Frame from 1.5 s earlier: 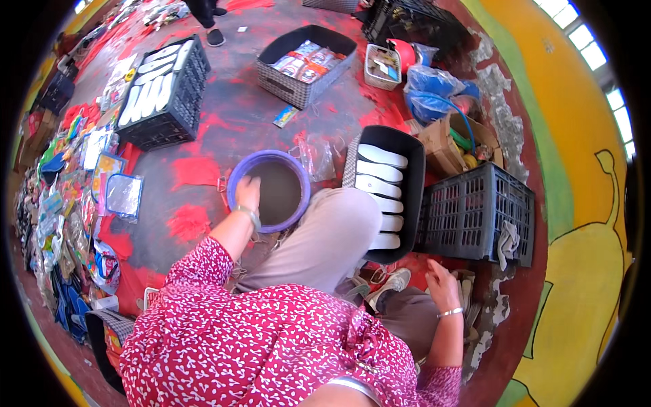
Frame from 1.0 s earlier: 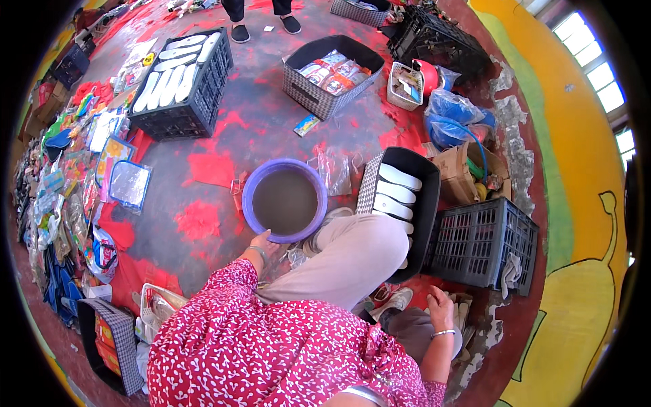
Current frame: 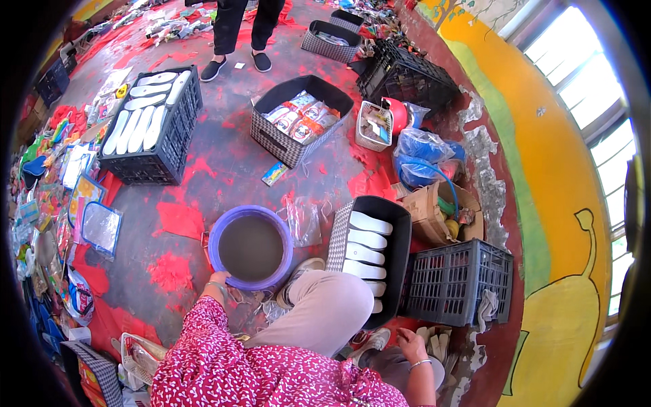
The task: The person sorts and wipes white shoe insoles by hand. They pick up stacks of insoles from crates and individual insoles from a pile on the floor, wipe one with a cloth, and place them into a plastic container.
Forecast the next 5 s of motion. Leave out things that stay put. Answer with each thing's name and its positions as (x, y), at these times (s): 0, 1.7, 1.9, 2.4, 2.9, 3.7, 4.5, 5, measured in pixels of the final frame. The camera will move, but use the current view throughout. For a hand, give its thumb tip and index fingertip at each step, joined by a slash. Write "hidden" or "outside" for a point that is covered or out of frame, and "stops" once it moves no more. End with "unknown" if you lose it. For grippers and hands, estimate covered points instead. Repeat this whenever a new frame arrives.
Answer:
stack of white insoles: hidden hidden hidden hidden hidden hidden (456, 364) (470, 365)
left hand: (227, 273)/(229, 274) (190, 229)/(174, 223) (154, 172)/(153, 166) (392, 300)/(394, 294) (379, 316)/(383, 306) (369, 296)/(370, 285) (370, 294)/(372, 283) (397, 315)/(401, 304)
right hand: (400, 337)/(400, 329) (400, 355)/(400, 345) (410, 351)/(412, 340) (366, 389)/(363, 386) (386, 390)/(391, 390) (432, 372)/(436, 373) (452, 371)/(457, 372) (486, 376)/(487, 362)

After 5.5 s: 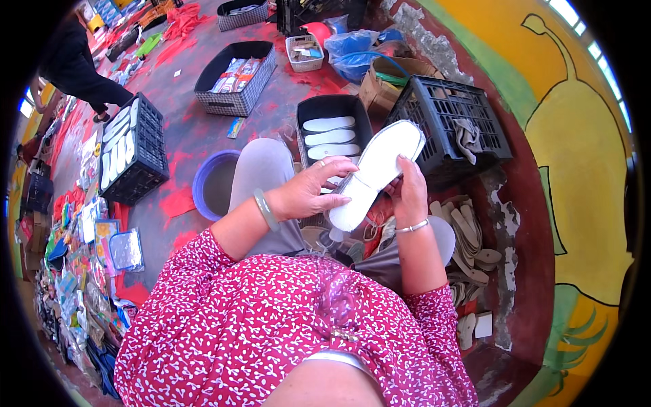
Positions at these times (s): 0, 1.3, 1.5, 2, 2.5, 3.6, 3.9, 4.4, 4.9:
stack of white insoles: (376, 173) (366, 169) (365, 173) (363, 174) (366, 172) (366, 159) (364, 163) (372, 168) (377, 168)
white string tie: (364, 183) (355, 178) (356, 182) (354, 188) (357, 191) (357, 177) (353, 171) (358, 186) (358, 187)
left hand: (346, 200)/(358, 168) (335, 179)/(348, 172) (340, 185)/(346, 178) (339, 191)/(345, 182) (342, 192)/(346, 181) (347, 193)/(348, 170) (342, 177)/(341, 164) (344, 190)/(349, 178) (345, 197)/(349, 180)
right hand: (404, 156)/(396, 152) (393, 156)/(373, 143) (387, 155)/(372, 146) (378, 155)/(367, 151) (376, 155)/(374, 149) (384, 153)/(380, 152) (389, 154)/(375, 147) (385, 158)/(380, 150) (388, 157)/(387, 151)

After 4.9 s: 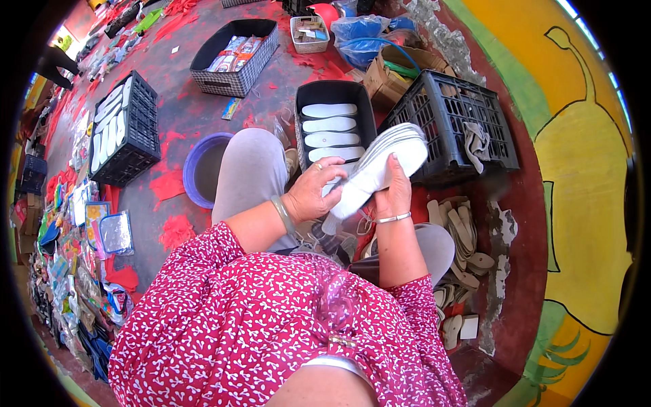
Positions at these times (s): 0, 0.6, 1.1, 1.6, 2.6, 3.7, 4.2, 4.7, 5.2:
white string tie: (356, 187) (354, 173) (340, 179) (339, 178) (349, 186) (334, 174) (336, 186) (336, 180) (341, 174)
left hand: (341, 198)/(347, 180) (343, 200)/(345, 186) (350, 196)/(342, 152) (343, 190)/(336, 161) (348, 202)/(365, 179) (327, 181)/(340, 159) (334, 175)/(340, 169) (328, 172)/(332, 167) (345, 189)/(342, 155)
right hand: (391, 157)/(391, 149) (381, 160)/(389, 150) (383, 160)/(394, 149) (378, 160)/(391, 147) (412, 160)/(394, 139) (367, 167)/(386, 144) (393, 172)/(395, 145) (397, 164)/(401, 144) (386, 161)/(391, 156)

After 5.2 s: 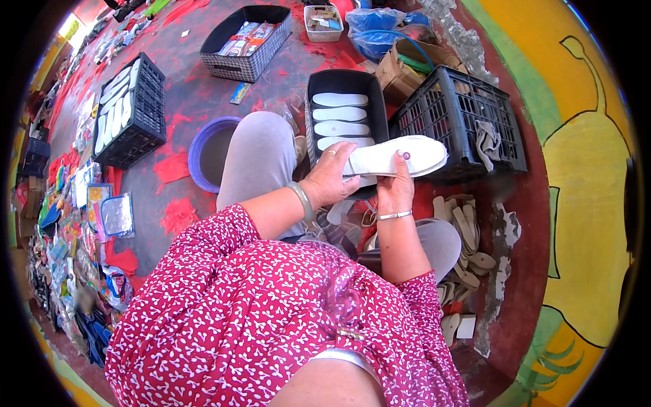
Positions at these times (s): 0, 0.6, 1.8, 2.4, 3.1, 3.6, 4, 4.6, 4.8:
stack of white insoles: (392, 159) (394, 159) (401, 153) (406, 166) (416, 174) (423, 164) (378, 161) (354, 139) (362, 142)
white string tie: (351, 163) (348, 163) (350, 153) (353, 159) (350, 167) (357, 180) hidden hidden hidden
left hand: (355, 178)/(353, 144) (349, 178)/(355, 145) (343, 166)/(347, 136) (349, 165)/(358, 148) (345, 174)/(357, 165) (349, 187)/(349, 183) (373, 140)/(392, 157) (361, 140)/(369, 139) (362, 141)/(370, 133)
right hand: (398, 153)/(402, 148) (405, 154)/(407, 149) (404, 162)/(416, 141) (411, 182)/(421, 151) (432, 194)/(442, 171) (442, 168)/(440, 148) (395, 152)/(387, 137) (350, 167)/(367, 141) (364, 161)/(369, 138)

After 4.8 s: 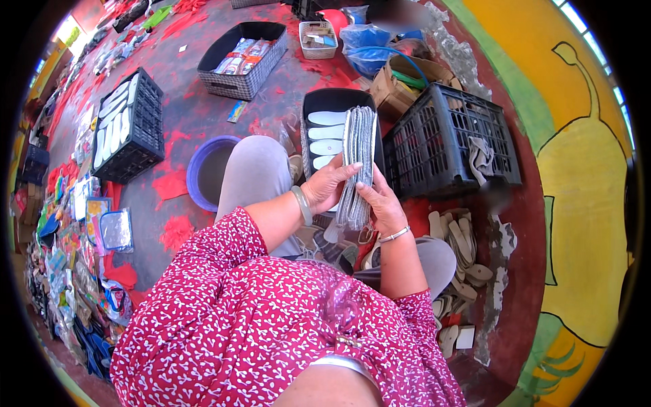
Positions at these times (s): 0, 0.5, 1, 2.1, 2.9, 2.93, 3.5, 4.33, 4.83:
stack of white insoles: (357, 165) (355, 167) (359, 168) (339, 168) (346, 169) (348, 170) (357, 177) (362, 185) (362, 191)
stack of white insoles: hidden hidden hidden (369, 168) (470, 104) (473, 107) (464, 126) stops
left hand: (357, 164)/(365, 155) (358, 169)/(362, 157) (354, 164)/(362, 154) (344, 164)/(357, 161) (355, 171)/(364, 169) (357, 171)/(366, 171) (367, 191)/(374, 180) (370, 200)/(379, 189) (372, 202)/(380, 195)
right hand: (359, 184)/(364, 160) (351, 189)/(357, 164) (362, 187)/(364, 166) (364, 187)/(365, 166) (463, 131)/(473, 117) (470, 128)/(481, 113) (388, 150)/(389, 136) (394, 157)/(392, 149) (391, 157)/(389, 143)

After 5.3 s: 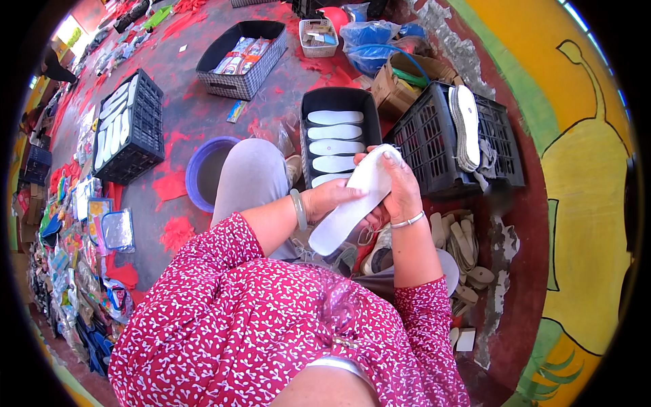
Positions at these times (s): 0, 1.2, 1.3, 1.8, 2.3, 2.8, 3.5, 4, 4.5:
stack of white insoles: (358, 197) (405, 100) (407, 105) (366, 105) (356, 108) (352, 112) (355, 125) (373, 136) (372, 142)
left hand: (366, 187)/(380, 194) (396, 117)/(400, 109) (397, 122)/(407, 119) (370, 101)/(380, 97) (364, 95)/(375, 87) (365, 113)/(370, 112) (351, 84)/(371, 86) (380, 110)/(394, 98) (372, 102)/(386, 92)
right hand: (387, 154)/(375, 148) (396, 146)/(395, 124) (399, 148)/(396, 130) (373, 148)/(366, 151) (373, 151)/(362, 154) (369, 164)/(376, 139) (366, 157)/(353, 153) (386, 147)/(369, 144) (385, 150)/(375, 153)

